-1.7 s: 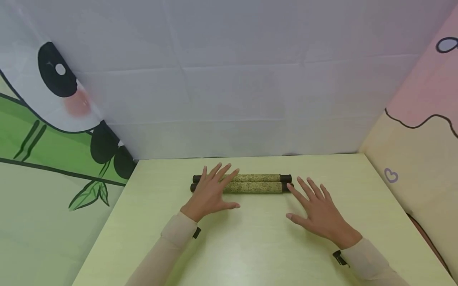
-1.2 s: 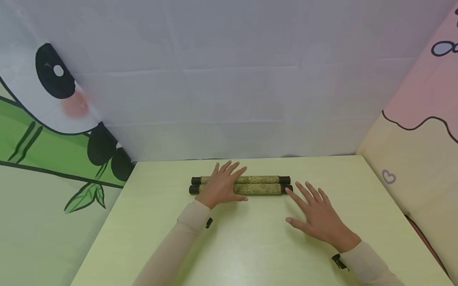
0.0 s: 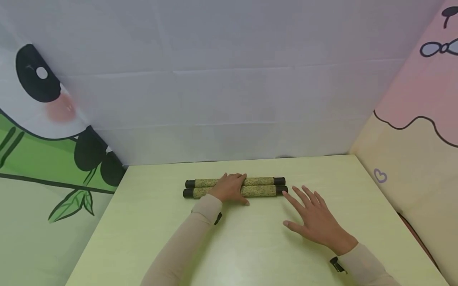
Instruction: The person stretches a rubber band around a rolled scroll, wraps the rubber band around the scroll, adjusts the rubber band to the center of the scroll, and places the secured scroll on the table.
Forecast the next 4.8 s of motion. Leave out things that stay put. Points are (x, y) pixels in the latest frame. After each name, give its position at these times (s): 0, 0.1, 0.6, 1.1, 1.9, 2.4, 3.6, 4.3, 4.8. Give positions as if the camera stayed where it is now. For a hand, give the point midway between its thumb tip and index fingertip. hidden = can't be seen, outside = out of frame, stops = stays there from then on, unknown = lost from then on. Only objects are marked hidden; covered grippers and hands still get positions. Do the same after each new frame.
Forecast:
rolled green-gold scroll with black ends: (238, 188) (238, 188) (238, 188) (238, 188) (238, 172) (241, 163) (236, 165) (239, 167) (241, 167)
left hand: (242, 188) (241, 188) (241, 188) (240, 192) (236, 175) (233, 168) (235, 162) (238, 166) (238, 167)

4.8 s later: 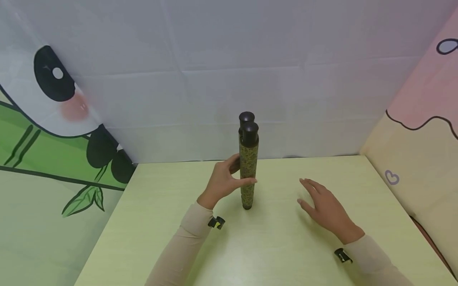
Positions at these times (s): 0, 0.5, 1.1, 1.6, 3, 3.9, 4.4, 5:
thin pale rubber band: hidden hidden hidden hidden (311, 193) (304, 184) (301, 177) (300, 177)
right hand: (293, 190) (302, 185) (308, 190) (309, 190) (308, 188) (290, 172) (289, 165) (289, 171)

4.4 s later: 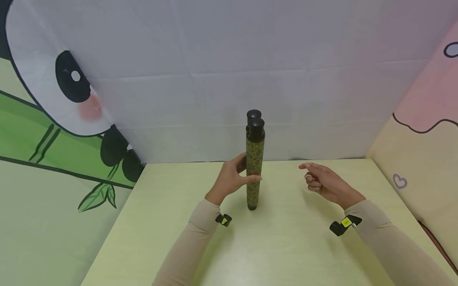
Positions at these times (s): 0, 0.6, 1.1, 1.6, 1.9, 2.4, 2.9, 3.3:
thin pale rubber band: (307, 178) (306, 178) (306, 175) (287, 157) (280, 140) (255, 123) (246, 125) (248, 121)
right hand: (295, 166) (295, 172) (287, 165) (273, 158) (267, 142) (249, 128) (241, 127) (240, 123)

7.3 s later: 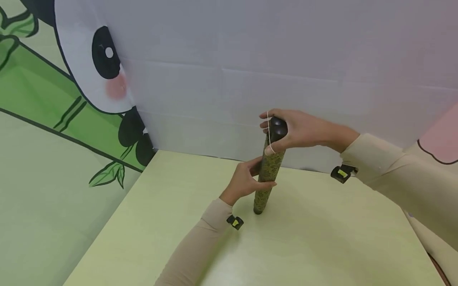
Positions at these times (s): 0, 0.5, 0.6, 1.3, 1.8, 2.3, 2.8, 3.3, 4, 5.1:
rolled green-gold scroll with black ends: (268, 171) (270, 171) (270, 172) (268, 172) (270, 172) (273, 171) (273, 173) (275, 175) stops
thin pale rubber band: (270, 133) (276, 135) (276, 137) (268, 143) (265, 145) (270, 141) (272, 147) (277, 153) (275, 156) (276, 160)
left hand: (266, 170) (269, 170) (269, 170) (267, 171) (270, 172) (272, 171) (272, 172) (273, 174) (273, 179) (273, 180)
right hand: (256, 134) (263, 134) (262, 135) (255, 145) (257, 141) (262, 139) (264, 148) (269, 152) (280, 146) (268, 142)

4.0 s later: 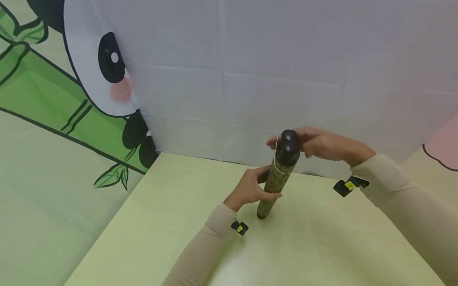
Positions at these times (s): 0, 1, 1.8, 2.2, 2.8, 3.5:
rolled green-gold scroll with black ends: (277, 180) (277, 181) (266, 176) (264, 178) (268, 181) hidden
thin pale rubber band: (276, 159) (277, 162) (286, 155) (291, 156) (302, 158) hidden
left hand: (275, 181) (274, 182) (264, 176) (262, 177) (265, 180) unknown
right hand: (281, 148) (269, 144) (308, 153) (320, 154) (335, 153) unknown

